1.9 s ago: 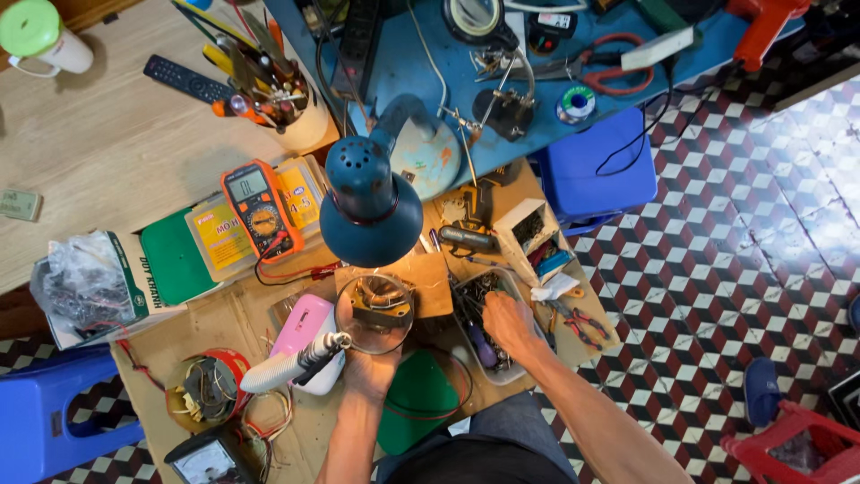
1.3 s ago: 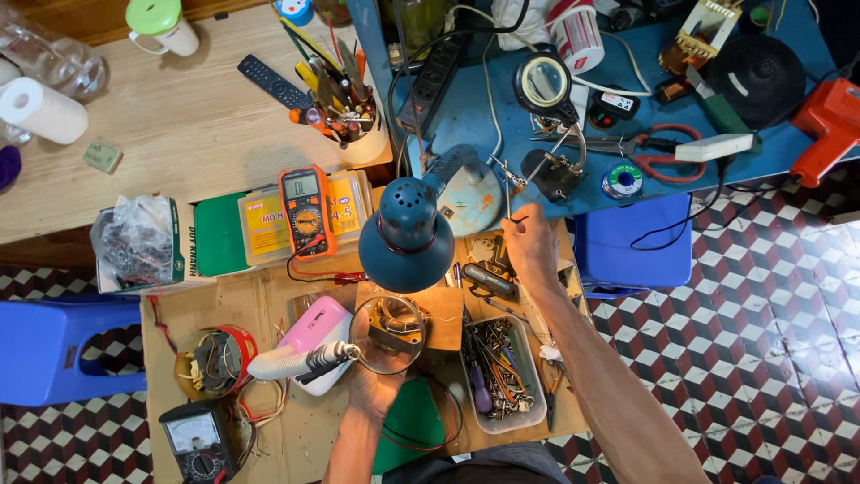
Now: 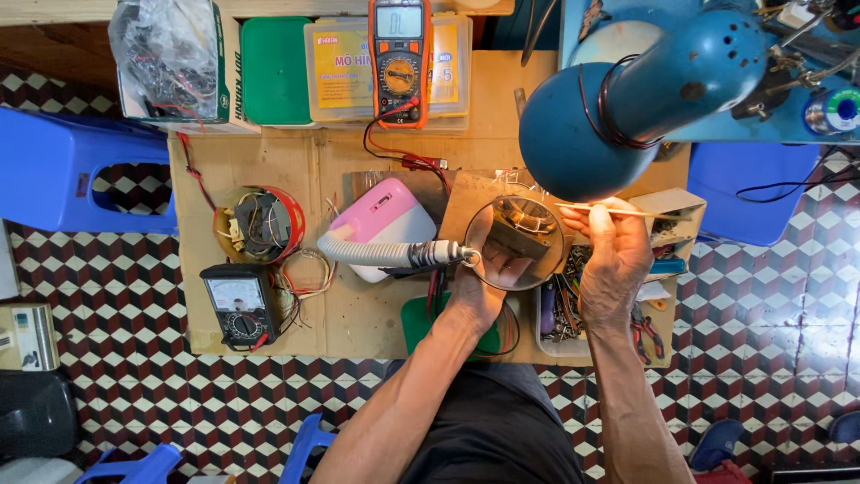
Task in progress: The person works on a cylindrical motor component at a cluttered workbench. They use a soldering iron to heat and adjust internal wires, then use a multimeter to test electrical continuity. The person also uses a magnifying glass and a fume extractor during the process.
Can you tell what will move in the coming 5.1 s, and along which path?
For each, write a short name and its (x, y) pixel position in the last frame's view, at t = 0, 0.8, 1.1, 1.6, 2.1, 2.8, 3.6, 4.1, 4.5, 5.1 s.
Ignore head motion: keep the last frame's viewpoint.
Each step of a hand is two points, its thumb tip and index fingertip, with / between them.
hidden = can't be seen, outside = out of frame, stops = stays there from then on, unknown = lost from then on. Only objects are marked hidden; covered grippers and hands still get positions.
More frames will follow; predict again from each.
thin wooden stick: (615, 211) (597, 205) (591, 209) (580, 211) (580, 210) (583, 209) (572, 220) (575, 225) (565, 230) (574, 221)
right hand: (599, 207)/(597, 194) (575, 207)/(579, 197) (562, 211)/(566, 203) (555, 215)/(558, 208) (554, 215)/(555, 206) (557, 211)/(558, 201) (549, 226)/(552, 211) (553, 227)/(554, 214) (546, 232)/(552, 214) (553, 224)/(554, 213)

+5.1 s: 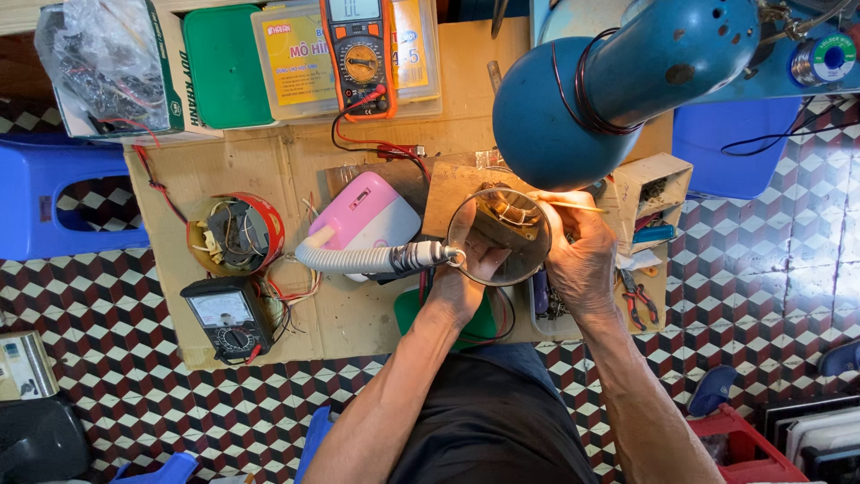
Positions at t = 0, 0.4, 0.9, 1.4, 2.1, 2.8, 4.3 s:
motor stator with copper windings: (508, 221) (494, 221) (481, 223) (482, 219) (484, 214) (487, 208) (482, 207)
thin wooden stick: (562, 203) (561, 209) (583, 217) (575, 207) (560, 197) (559, 184) (552, 198)
left hand: (462, 216)/(490, 204) (447, 228)/(463, 206) (435, 216)/(465, 209) (444, 219)/(479, 222) (454, 186)/(498, 181) (452, 182)/(491, 174) (448, 192)/(487, 186)
right hand: (540, 206)/(540, 194) (537, 214)/(539, 201) (562, 220)/(559, 210) (545, 206)/(529, 202) (531, 188)/(526, 199) (528, 181)/(528, 198) (519, 203)/(516, 189)

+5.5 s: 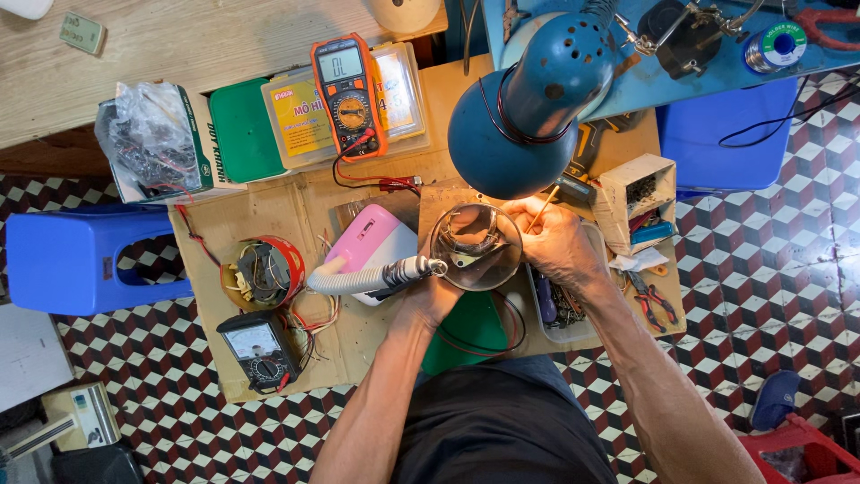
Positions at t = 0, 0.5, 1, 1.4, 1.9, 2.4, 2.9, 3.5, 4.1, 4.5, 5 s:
motor stator with copper windings: (472, 234) (484, 233) (487, 233) (491, 237) (488, 241) (489, 238) (475, 237) (478, 245) stops
thin wooden stick: (536, 216) (542, 215) (567, 222) (553, 222) (571, 222) (584, 255) (512, 305) (553, 307) (583, 321) (565, 319) (565, 292)
gooseneck magnifier with pink and white base: (379, 277) (379, 277) (379, 277) (379, 277) (379, 277) (379, 277) (379, 277) (379, 277) (357, 268) (337, 244) (341, 263)
left hand: (445, 225)/(473, 211) (448, 240)/(463, 226) (454, 242)/(461, 227) (461, 237)/(477, 226) (456, 237)/(475, 225) (461, 222)/(485, 218) (440, 247)/(451, 240) (431, 332)/(427, 319) (384, 276)/(358, 266) (359, 235)/(337, 242) (481, 305)/(422, 256)
right hand: (498, 222)/(497, 214) (514, 228)/(500, 217) (535, 215)/(524, 220) (520, 215)/(508, 211) (531, 212)/(529, 212) (564, 227)/(561, 213) (503, 269)/(495, 294) (540, 280)/(520, 286) (559, 298)/(544, 292) (544, 298)/(534, 291) (549, 285)/(533, 285)

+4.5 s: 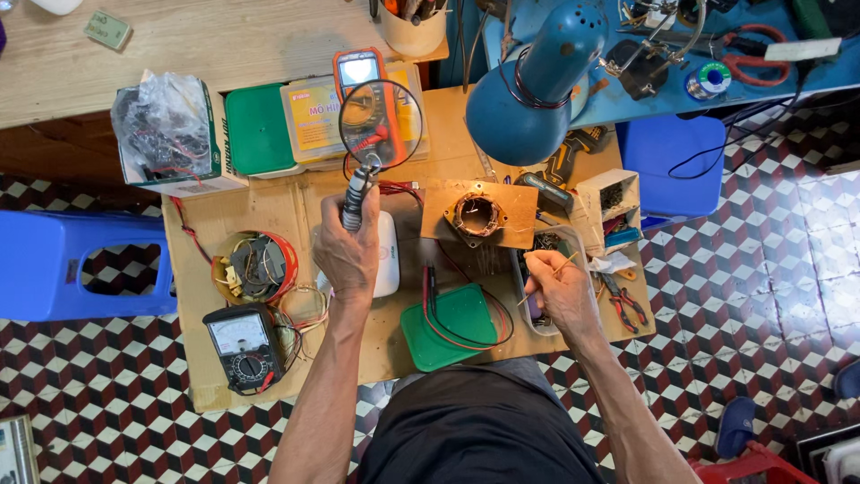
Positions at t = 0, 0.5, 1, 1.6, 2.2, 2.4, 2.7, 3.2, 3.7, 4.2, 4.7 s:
thin wooden stick: (551, 278) (551, 249) (553, 200) (534, 194) (558, 189) (592, 220) (594, 293) (562, 282) (559, 276) (562, 281) hidden
gooseneck magnifier with pink and white base: (353, 212) (358, 239) stops
red multimeter probe: (426, 285) (426, 285) (426, 285) (426, 285) (426, 285) (426, 285) (426, 285) (426, 285) (426, 285) (428, 288) (458, 291)
black multimeter probe: (433, 284) (433, 284) (433, 284) (433, 284) (433, 284) (433, 284) (433, 284) (433, 284) (433, 284) (436, 285) (467, 286)
left hand: (380, 196)/(358, 206) (481, 265)/(432, 218) (493, 238)/(455, 191) (488, 241)/(459, 189) (488, 245)/(455, 191) (488, 246)/(453, 191) (478, 253)/(432, 202) (417, 297)/(422, 287) (396, 336)/(421, 346) (433, 304)/(416, 298) (469, 306)/(460, 303)
right hand: (533, 259)/(523, 259) (538, 241)/(523, 250) (540, 202)/(528, 198) (512, 188)/(506, 196) (536, 191)/(533, 196) (578, 225)/(572, 229) (592, 273)/(581, 266) (559, 277)/(557, 292) (555, 279)/(556, 286) (564, 280)/(566, 270) (501, 297)/(492, 304)

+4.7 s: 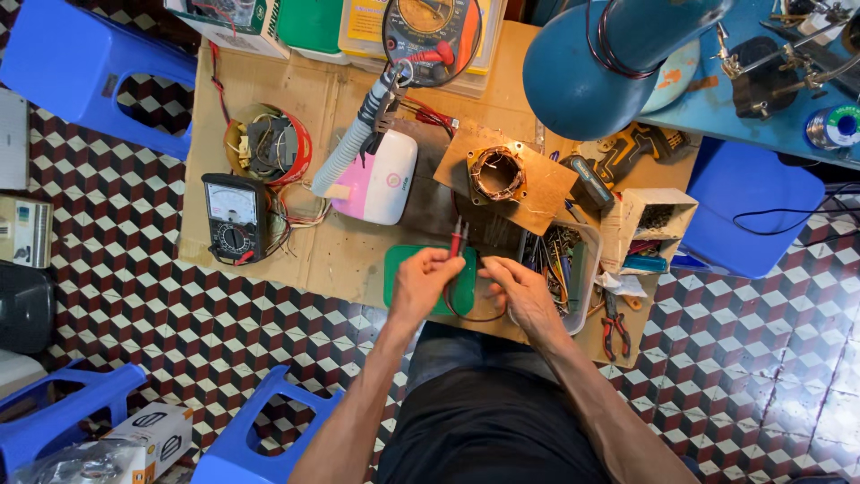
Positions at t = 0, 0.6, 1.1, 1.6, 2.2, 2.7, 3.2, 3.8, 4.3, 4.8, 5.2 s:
red multimeter probe: (454, 246) (480, 241) (477, 248) (452, 260) (441, 224) (440, 216) (469, 235) (480, 246) (477, 250) stops
black multimeter probe: (464, 243) (530, 236) (518, 248) (502, 252) (487, 235) (474, 219) (565, 225) (550, 242) (547, 233) stops
left hand: (456, 261)/(449, 256) (479, 251)/(480, 217) (485, 248)/(491, 229) (466, 240)/(474, 225) (452, 198)/(458, 212) (444, 184)/(454, 201) (486, 216)/(490, 210) (485, 221)/(489, 218) (479, 222)/(486, 219) (480, 227)/(488, 226) (478, 228)/(487, 227)
right hand: (490, 264)/(479, 269) (540, 237)/(525, 214) (528, 239)/(507, 221) (514, 238)/(494, 226) (498, 227)/(484, 221) (488, 210)/(474, 205) (573, 204)/(559, 193) (546, 211)/(535, 198) (548, 207)/(533, 201) (543, 206)/(531, 199) (551, 207)/(534, 200)

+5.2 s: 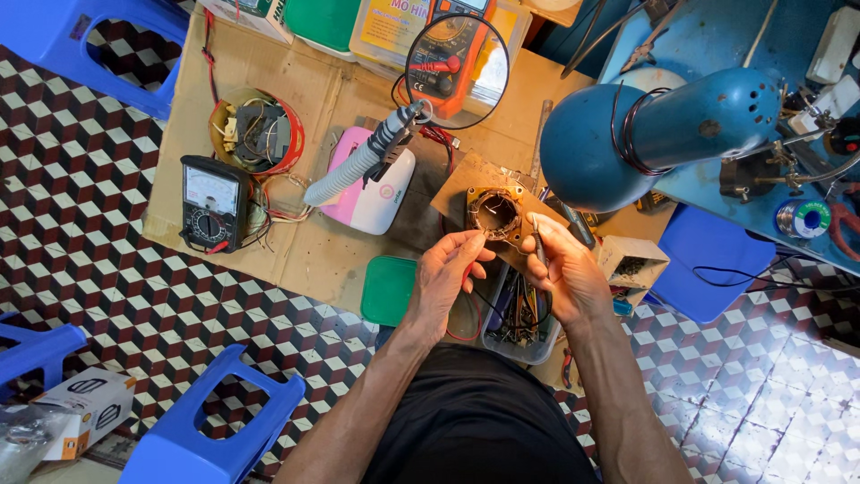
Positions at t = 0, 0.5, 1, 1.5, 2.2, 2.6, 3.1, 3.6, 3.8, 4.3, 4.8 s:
red multimeter probe: (469, 261) (463, 257) (448, 222) (446, 214) (445, 216) (445, 217) (443, 204) (468, 190) stops
left hand: (477, 240)/(484, 238) (476, 236)/(481, 232) (473, 204)/(475, 199) (468, 198)/(470, 196) (468, 203)/(471, 199) (467, 204)/(470, 201) (469, 191)/(471, 188) (495, 188)/(494, 182) (497, 186)/(495, 179) stops

